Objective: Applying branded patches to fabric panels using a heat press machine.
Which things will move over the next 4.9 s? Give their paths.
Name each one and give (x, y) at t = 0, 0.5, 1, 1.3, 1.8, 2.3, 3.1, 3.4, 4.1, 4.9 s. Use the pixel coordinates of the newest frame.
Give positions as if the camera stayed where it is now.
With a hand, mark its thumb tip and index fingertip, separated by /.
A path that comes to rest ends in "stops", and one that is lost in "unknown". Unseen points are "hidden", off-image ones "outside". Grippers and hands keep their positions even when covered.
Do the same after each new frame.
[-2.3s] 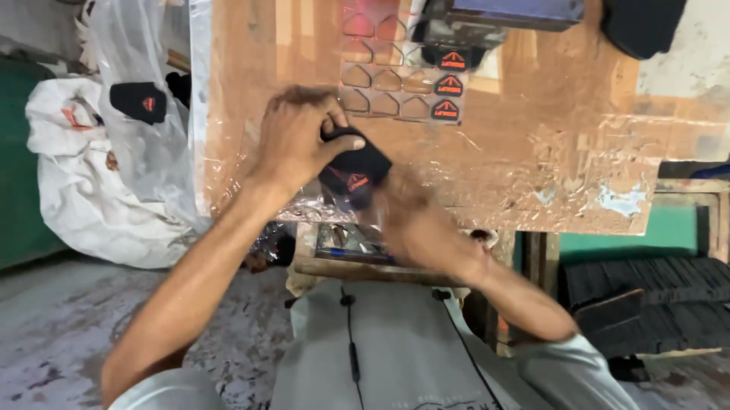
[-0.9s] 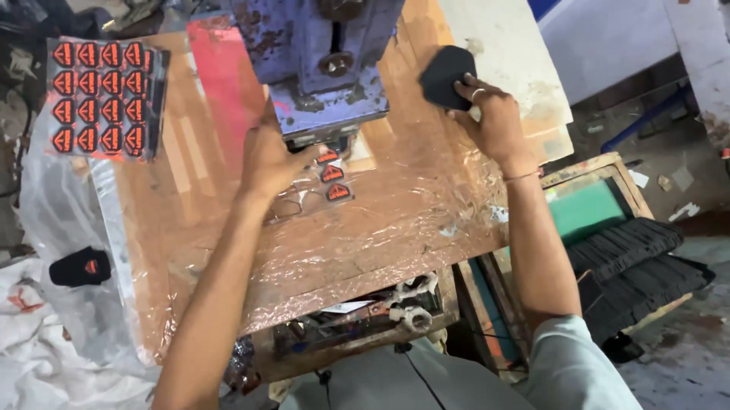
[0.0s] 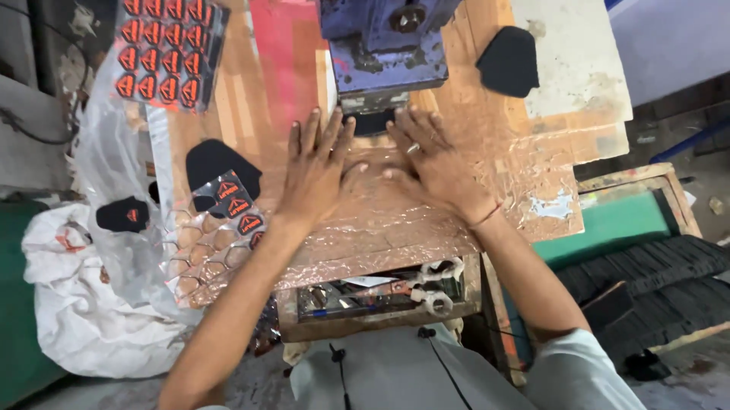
black fabric panel: (221, 169) (221, 169) (221, 169) (221, 169) (221, 169) (221, 169) (234, 158) (171, 222) (349, 179) (130, 204)
clear sheet with a few orange patches: (214, 237) (214, 237) (214, 237) (214, 237) (214, 237) (214, 237) (243, 224) (209, 258) (355, 228) (475, 204)
full sheet of orange patches: (163, 48) (304, 67) (373, 186) (452, 212) (416, 137) (417, 131) stops
left hand: (365, 167)/(350, 120) (311, 108)/(295, 88) (355, 244)/(370, 212) (369, 192)/(358, 151) (358, 163)/(350, 133) (368, 169)/(360, 130) (273, 174)/(211, 124) (213, 227)/(201, 207) (353, 172)/(349, 165) (269, 150)/(219, 99)
right hand: (383, 173)/(393, 121) (388, 178)/(396, 136) (448, 218)/(441, 190) (469, 209)/(471, 191) (435, 135)/(435, 117) (436, 131)/(439, 112) (463, 166)/(478, 134) (444, 219)/(446, 211) (365, 342)/(358, 331) (525, 166)/(527, 152)

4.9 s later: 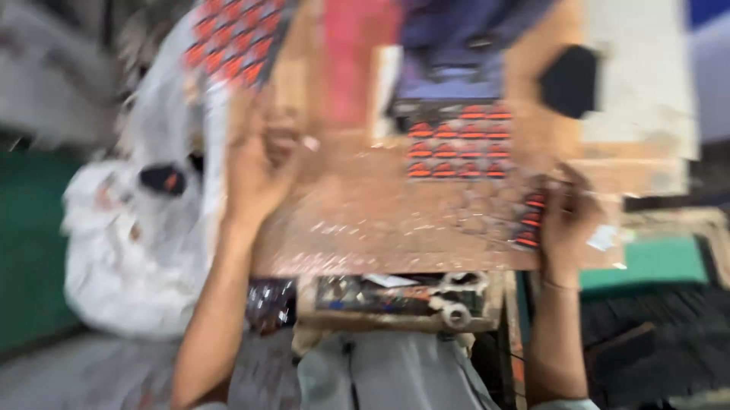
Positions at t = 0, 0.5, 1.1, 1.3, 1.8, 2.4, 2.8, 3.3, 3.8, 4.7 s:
black fabric panel: (417, 123) (300, 138) (199, 152) (203, 159) (203, 159) (203, 159) (203, 159) (203, 159) (203, 159) (175, 200)
black fabric panel: (568, 81) (568, 81) (419, 178) (413, 129) (417, 114) (415, 121) stops
clear sheet with a few orange patches: (500, 214) (542, 204) (542, 204) (542, 204) (542, 204) (609, 230) (354, 176) (374, 122) stops
full sheet of orange patches: (459, 141) (462, 136) (259, 191) (255, 192) (255, 192) (255, 192) (255, 192) (255, 192) (255, 192) (255, 209)
left hand: (301, 142)/(258, 89) (412, 119)/(407, 87) (222, 171)/(200, 173) (331, 151)/(303, 111) (401, 162)/(393, 118) (398, 165)/(391, 122) (394, 168)/(395, 128) (384, 164)/(384, 126) (385, 160)/(389, 124) (213, 213)/(193, 195)
right hand: (555, 180)/(560, 167) (576, 130)/(604, 94) (433, 237)/(434, 202) (410, 202)/(428, 148) (420, 165)/(435, 118) (637, 247)/(630, 245) (398, 169)/(390, 156) (422, 144)/(428, 126) (423, 138)/(426, 125) (449, 216)/(453, 190)

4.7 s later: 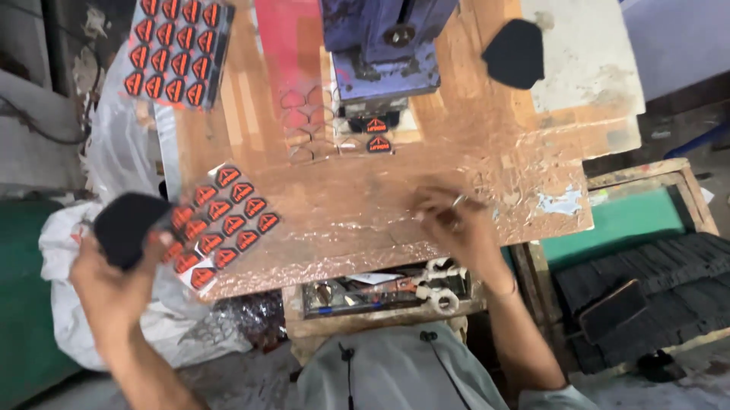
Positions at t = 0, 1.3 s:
black fabric panel: (131, 228) (88, 202)
full sheet of orange patches: (219, 228) (469, 187)
left hand: (177, 236)/(154, 219) (124, 212)/(70, 203)
right hand: (420, 214)/(422, 187) (516, 166)/(541, 143)

